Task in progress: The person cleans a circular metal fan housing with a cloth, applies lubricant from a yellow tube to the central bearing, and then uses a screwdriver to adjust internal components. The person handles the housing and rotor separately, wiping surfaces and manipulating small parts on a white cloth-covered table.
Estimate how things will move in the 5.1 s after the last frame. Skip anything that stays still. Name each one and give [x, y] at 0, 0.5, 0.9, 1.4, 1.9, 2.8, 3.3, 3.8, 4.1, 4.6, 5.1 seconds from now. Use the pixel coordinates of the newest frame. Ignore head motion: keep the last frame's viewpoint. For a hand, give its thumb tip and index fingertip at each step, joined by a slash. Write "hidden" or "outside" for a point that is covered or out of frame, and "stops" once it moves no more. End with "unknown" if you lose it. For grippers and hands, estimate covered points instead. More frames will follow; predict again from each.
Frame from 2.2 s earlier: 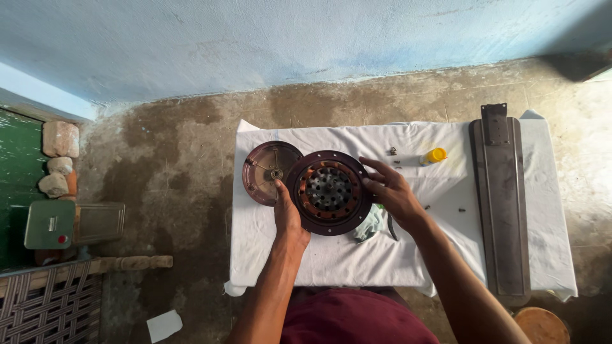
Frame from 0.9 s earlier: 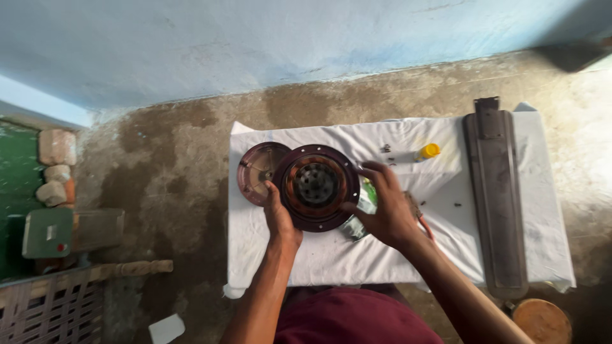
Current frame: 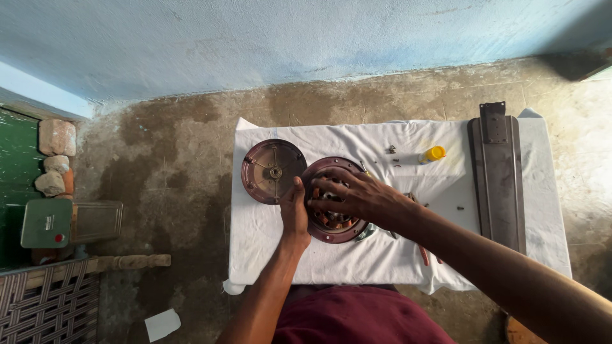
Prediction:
round maroon fan motor housing with copper coils: [335, 200] [337, 203] [339, 194] [337, 193] [336, 193] [336, 193] [339, 195] [344, 200] [344, 199] [342, 189] [343, 188]
left hand: [296, 179]/[315, 181] [294, 187]/[311, 184] [295, 178]/[313, 175] [293, 177]/[308, 173] [291, 177]/[299, 172] [290, 177]/[302, 172] [297, 177]/[316, 176] [304, 178]/[323, 183] [308, 179]/[321, 189] [296, 173]/[312, 171] [298, 172]/[315, 171]
right hand: [345, 211]/[309, 205] [379, 162]/[389, 208] [393, 171]/[392, 205] [385, 187]/[383, 207] [384, 194]/[377, 211] [376, 194]/[373, 199] [344, 235]/[311, 175] [356, 220]/[317, 219] [362, 212]/[347, 195] [398, 175]/[393, 200] [384, 188]/[381, 182]

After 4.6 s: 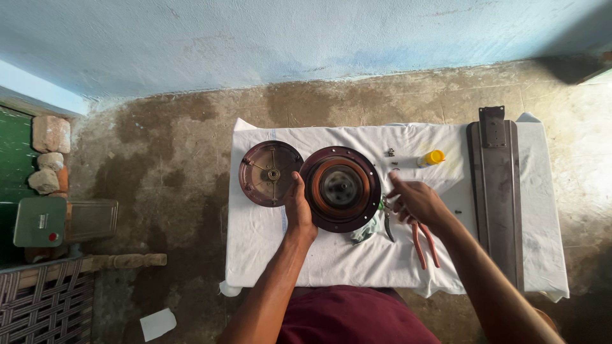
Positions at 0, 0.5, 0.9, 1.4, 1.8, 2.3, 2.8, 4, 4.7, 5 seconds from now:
round maroon fan motor housing with copper coils: [339, 189] [341, 189] [342, 189] [340, 191] [340, 192] [341, 193] [311, 201] [334, 199] [341, 195] [339, 196]
left hand: [294, 173]/[309, 171] [295, 173]/[312, 172] [296, 172]/[313, 172] [296, 173]/[313, 172] [306, 175]/[313, 170] [311, 177]/[316, 170] [294, 194]/[289, 187] [320, 193]/[317, 188] [309, 178]/[319, 180] [309, 180]/[316, 180]
right hand: [395, 176]/[391, 201] [381, 189]/[378, 182] [380, 192]/[381, 182] [375, 195]/[379, 186] [375, 197]/[378, 188] [375, 203]/[381, 190] [348, 215]/[348, 186] [368, 229]/[373, 210] [373, 197]/[372, 181] [372, 197]/[371, 180]

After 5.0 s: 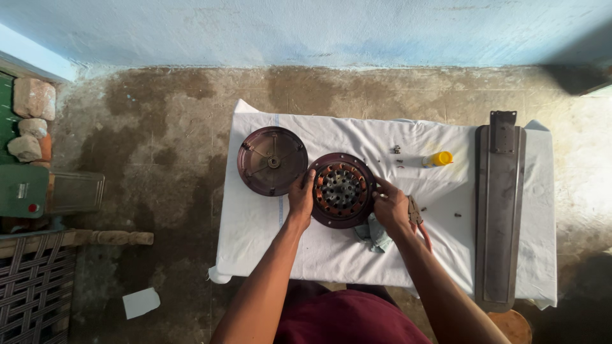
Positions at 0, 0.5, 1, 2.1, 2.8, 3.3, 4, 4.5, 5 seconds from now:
round maroon fan motor housing with copper coils: [340, 190] [340, 188] [338, 188] [332, 188] [343, 185] [341, 181] [353, 178] stops
left hand: [311, 171]/[318, 172] [308, 170]/[315, 169] [305, 170]/[315, 170] [303, 175]/[314, 171] [316, 168]/[324, 168] [325, 163]/[323, 166] [338, 155]/[332, 161] [340, 151]/[335, 157] [339, 154]/[335, 157]
right hand: [375, 193]/[375, 175] [376, 192]/[376, 176] [354, 187]/[357, 181] [331, 196]/[334, 172] [379, 192]/[371, 180] [381, 197]/[377, 191] [394, 177]/[398, 170] [375, 168]/[374, 159] [367, 179]/[368, 163]

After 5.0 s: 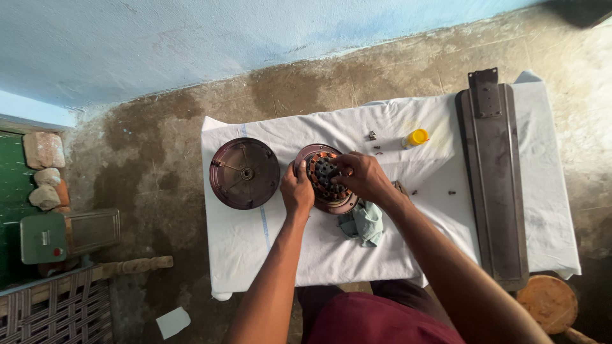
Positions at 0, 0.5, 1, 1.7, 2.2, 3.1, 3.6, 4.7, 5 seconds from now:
round maroon fan motor housing with copper coils: [327, 179] [323, 197] [323, 208] [321, 205] [312, 186] [324, 187] [311, 190] [306, 187] [311, 185]
grey-green cleaning rag: [362, 223] [362, 223] [362, 223] [362, 223] [362, 223] [362, 223] [362, 223] [355, 212] [360, 227]
left hand: [304, 160]/[304, 163] [293, 185]/[304, 180] [294, 201]/[301, 195] [313, 214]/[305, 205] [308, 198]/[299, 189] [326, 207]/[311, 184] [304, 214]/[313, 197] [308, 182]/[287, 175] [306, 174]/[299, 170]
right hand: [336, 181]/[335, 163] [354, 185]/[354, 178] [352, 193]/[353, 187] [352, 182]/[347, 176] [347, 167]/[336, 155] [348, 156]/[336, 172] [339, 192]/[329, 189] [338, 235]/[340, 234] [394, 203]/[396, 196]

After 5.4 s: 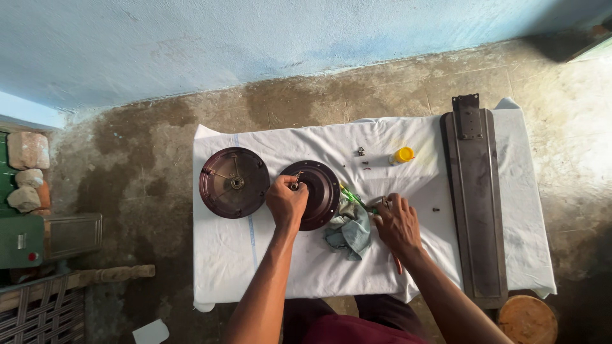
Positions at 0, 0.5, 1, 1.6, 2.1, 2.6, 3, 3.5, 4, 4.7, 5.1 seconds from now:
round maroon fan motor housing with copper coils: [307, 195] [305, 197] [295, 201] [303, 203] [300, 203] [303, 205] [302, 205] [299, 204] stops
black-handled wire cutter: [375, 207] [375, 207] [368, 210] [357, 206] [342, 199] [334, 204] [332, 206] [327, 207] [317, 202] stops
green-handled screwdriver: [351, 196] [355, 195] [360, 185] stops
left hand: [302, 183]/[296, 179] [302, 187]/[300, 183] [297, 191]/[294, 188] [308, 191]/[308, 190] [302, 192]/[306, 187] [301, 191]/[301, 190] [301, 191]/[301, 189] [302, 191]/[303, 188] [303, 197]/[303, 193] stops
right hand: [376, 220]/[377, 208] [376, 216]/[377, 209] [374, 215]/[380, 205] [368, 207]/[372, 205] [347, 212]/[351, 193] [344, 216]/[336, 199] [337, 223]/[325, 196] [334, 219]/[323, 207] [331, 210]/[329, 206] [329, 208]/[329, 211] [330, 209]/[334, 205]

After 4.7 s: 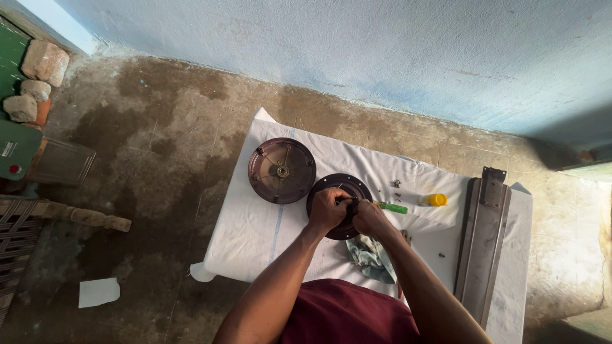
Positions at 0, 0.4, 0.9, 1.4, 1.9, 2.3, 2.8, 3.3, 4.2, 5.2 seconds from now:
black-handled wire cutter: [354, 207] [354, 208] [356, 211] [360, 211] [362, 215] [363, 218] [362, 212] stops
right hand: [360, 217]/[357, 220] [361, 218]/[364, 216] [358, 218]/[350, 215] [359, 213]/[361, 216] [358, 218]/[363, 226] [359, 219]/[357, 226] [362, 219]/[364, 214] [365, 217]/[371, 212] [360, 216]/[363, 225] [356, 214]/[361, 228]

